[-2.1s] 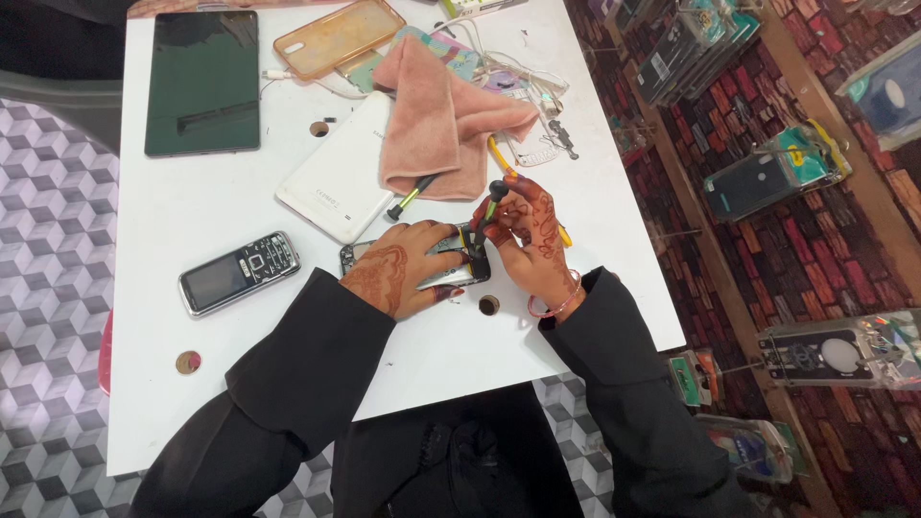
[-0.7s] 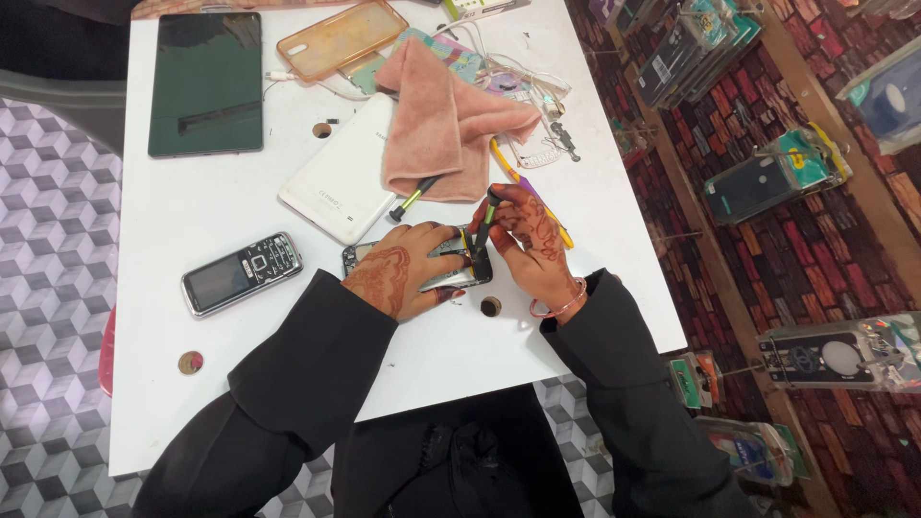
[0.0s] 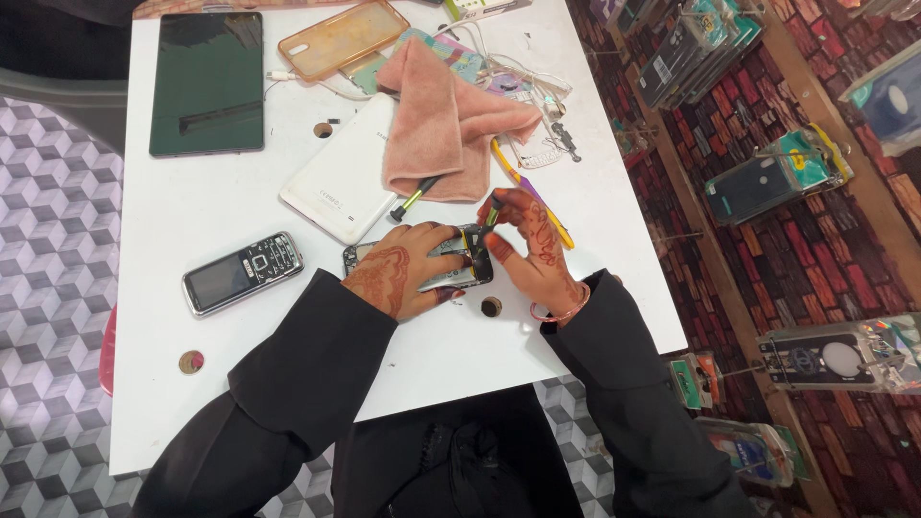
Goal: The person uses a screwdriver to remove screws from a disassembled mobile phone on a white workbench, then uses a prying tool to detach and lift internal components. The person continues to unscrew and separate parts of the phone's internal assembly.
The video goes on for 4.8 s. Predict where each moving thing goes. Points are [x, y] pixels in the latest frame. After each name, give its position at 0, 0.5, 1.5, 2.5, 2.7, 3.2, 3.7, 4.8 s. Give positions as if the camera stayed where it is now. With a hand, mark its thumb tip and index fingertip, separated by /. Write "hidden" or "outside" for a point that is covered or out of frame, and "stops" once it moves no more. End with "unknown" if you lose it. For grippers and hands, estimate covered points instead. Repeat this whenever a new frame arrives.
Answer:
left hand: [447, 297]/[460, 269] [447, 298]/[448, 248] [450, 295]/[449, 249] [469, 283]/[467, 254] [473, 281]/[471, 245] stops
right hand: [489, 239]/[496, 196] [503, 238]/[514, 187] [481, 238]/[493, 195] [488, 241]/[498, 200] [498, 237]/[509, 190] [505, 238]/[512, 190] [503, 238]/[507, 196] [504, 244]/[501, 195]

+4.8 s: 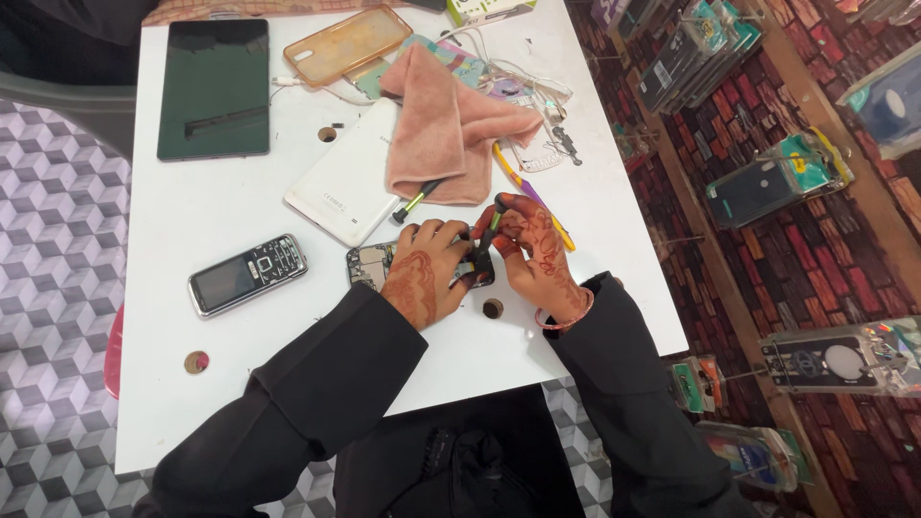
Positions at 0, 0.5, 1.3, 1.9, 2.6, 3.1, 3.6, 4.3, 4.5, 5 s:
green and black screwdriver: [494, 223] [486, 236] [489, 233] [492, 238] [489, 238] [486, 246] [485, 249] [501, 241] [549, 220] [539, 218]
left hand: [470, 284]/[471, 251] [484, 291]/[476, 254] [479, 293]/[477, 266] [479, 290]/[473, 270] [481, 291]/[479, 252] stops
right hand: [504, 247]/[500, 199] [483, 256]/[484, 218] [492, 251]/[491, 213] [505, 256]/[493, 221] [489, 260]/[495, 217] [487, 263]/[492, 234] [486, 259]/[489, 235] [508, 254]/[515, 216] [543, 233]/[585, 201] [534, 231]/[560, 197]

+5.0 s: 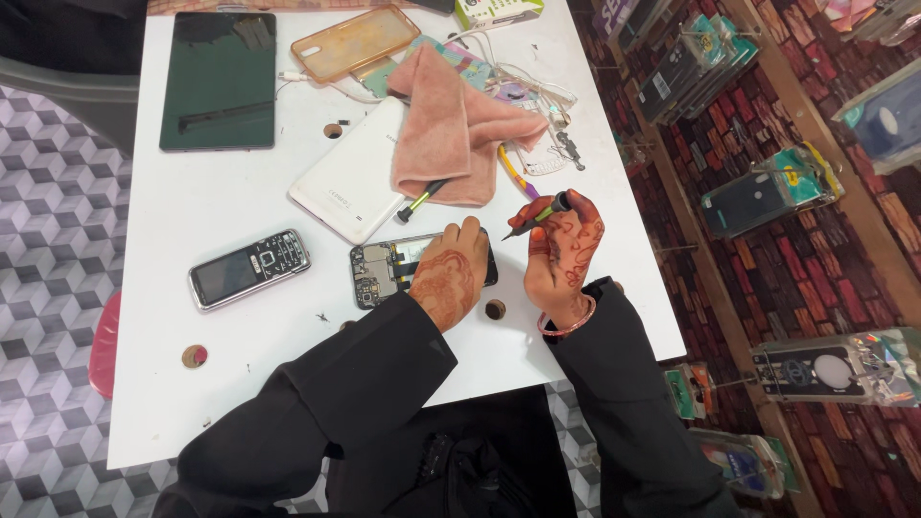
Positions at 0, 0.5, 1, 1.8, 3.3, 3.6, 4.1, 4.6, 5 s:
green and black screwdriver: [543, 214] [559, 202] [540, 184] [541, 180] [522, 218] [513, 221] [515, 216] stops
left hand: [471, 268]/[475, 248] [473, 262]/[475, 245] [493, 224]/[494, 207] [488, 207]/[492, 197] [442, 313]/[443, 219] [356, 304]/[387, 225] [339, 297]/[353, 243] [321, 253]/[337, 238] [377, 265]/[357, 233]
right hand: [537, 228]/[565, 194] [551, 218]/[593, 180] [543, 203]/[556, 161] [537, 194]/[564, 157] [504, 231]/[532, 191] [498, 230]/[517, 198] [497, 224]/[515, 190] [500, 223]/[521, 187] [501, 224]/[523, 188]

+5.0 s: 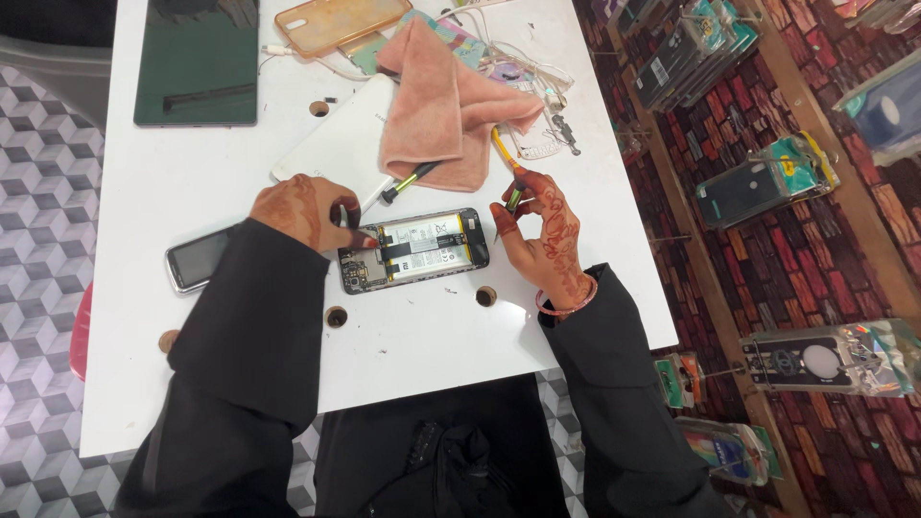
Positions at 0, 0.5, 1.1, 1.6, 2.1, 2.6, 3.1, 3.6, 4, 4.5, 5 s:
green and black screwdriver: [515, 196] [607, 186] [672, 189] [624, 181] [645, 187] [629, 179] [589, 171] [587, 167] [589, 167] [515, 194] [511, 197]
disassembled smartphone: [412, 250] [414, 249] [447, 265] [444, 265] [444, 265] [444, 265] [428, 252] [416, 235] stops
pink cloth: [440, 107] [440, 107] [440, 107] [443, 103] [430, 90] stops
white tablet: [343, 152] [343, 152] [343, 152] [343, 149] [329, 143] [337, 144] [337, 144] [337, 144] [337, 144] [341, 136] [343, 129]
left hand: [368, 248]/[348, 215] [376, 255]/[355, 219] [409, 269]/[398, 234] [431, 227]/[441, 202] [420, 195]/[418, 162] [425, 228]/[413, 194] [461, 282]/[464, 236] [428, 229]/[415, 199] [393, 202]/[368, 226] [406, 197]/[370, 210] [439, 241]/[415, 204]
right hand: [496, 207]/[519, 169] [581, 182]/[659, 169] [678, 180]/[702, 185] [619, 177]/[646, 183] [639, 180]/[657, 187] [622, 178]/[670, 177] [572, 185]/[640, 145] [554, 182]/[627, 137] [553, 179]/[626, 139] [498, 217]/[532, 165] [495, 219]/[526, 170]

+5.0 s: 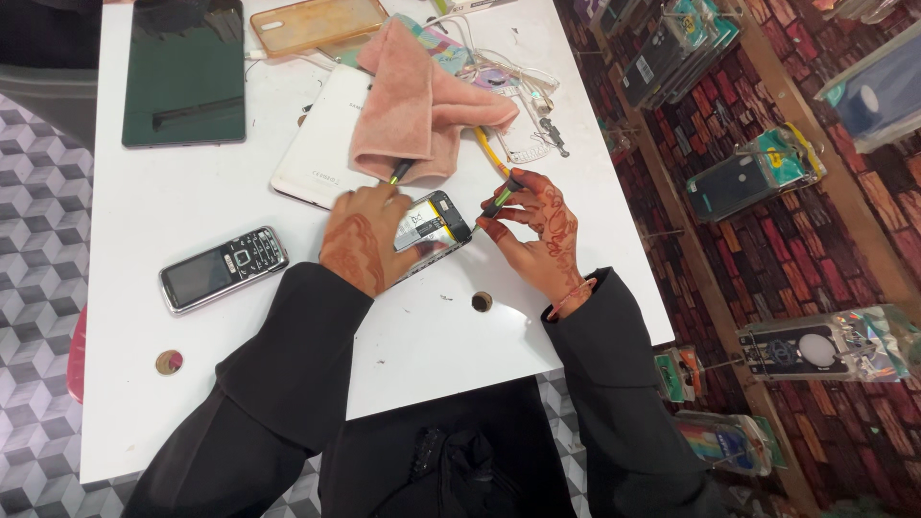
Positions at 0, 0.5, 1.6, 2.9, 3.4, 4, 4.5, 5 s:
green and black screwdriver: [499, 200] [494, 207] [489, 218] [484, 215] [485, 218] [490, 223] [485, 221] [482, 224]
disassembled smartphone: [404, 243] [397, 245] [396, 248] [389, 251] stops
left hand: [429, 247]/[405, 211] [440, 266]/[441, 228] [435, 279]/[441, 237] [435, 280]/[454, 257] [447, 275]/[455, 254] [456, 272]/[457, 254] stops
right hand: [484, 223]/[512, 172] [489, 223]/[506, 184] [493, 233]/[508, 180] [485, 241]/[491, 190] [484, 242]/[502, 190] [494, 238]/[500, 198] [492, 239]/[494, 197] [488, 241]/[488, 200]

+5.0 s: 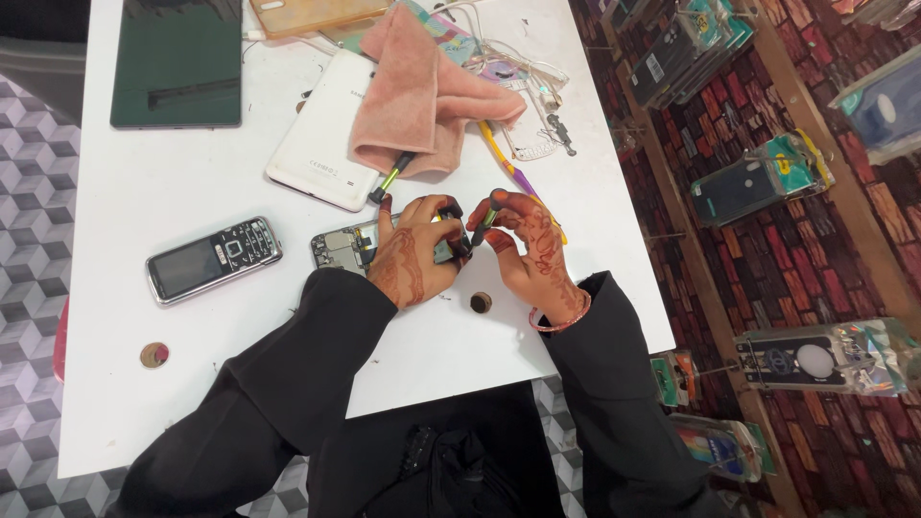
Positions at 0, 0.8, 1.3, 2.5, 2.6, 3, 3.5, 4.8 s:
green and black screwdriver: [486, 220] [485, 225] [496, 208] [480, 243] [478, 243] [474, 242] [464, 249] [513, 192]
left hand: [462, 264]/[454, 251] [461, 264]/[452, 254] [462, 262]/[453, 252] [457, 259]/[448, 245] [457, 259]/[447, 241] [452, 261]/[443, 239] [449, 259]/[442, 237] [458, 297]/[459, 247]
right hand: [491, 237]/[494, 196] [476, 244]/[490, 201] [497, 233]/[507, 181] [477, 253]/[468, 215] [477, 254]/[468, 219] [470, 261]/[467, 227] [470, 264]/[466, 237] [515, 199]/[524, 188]

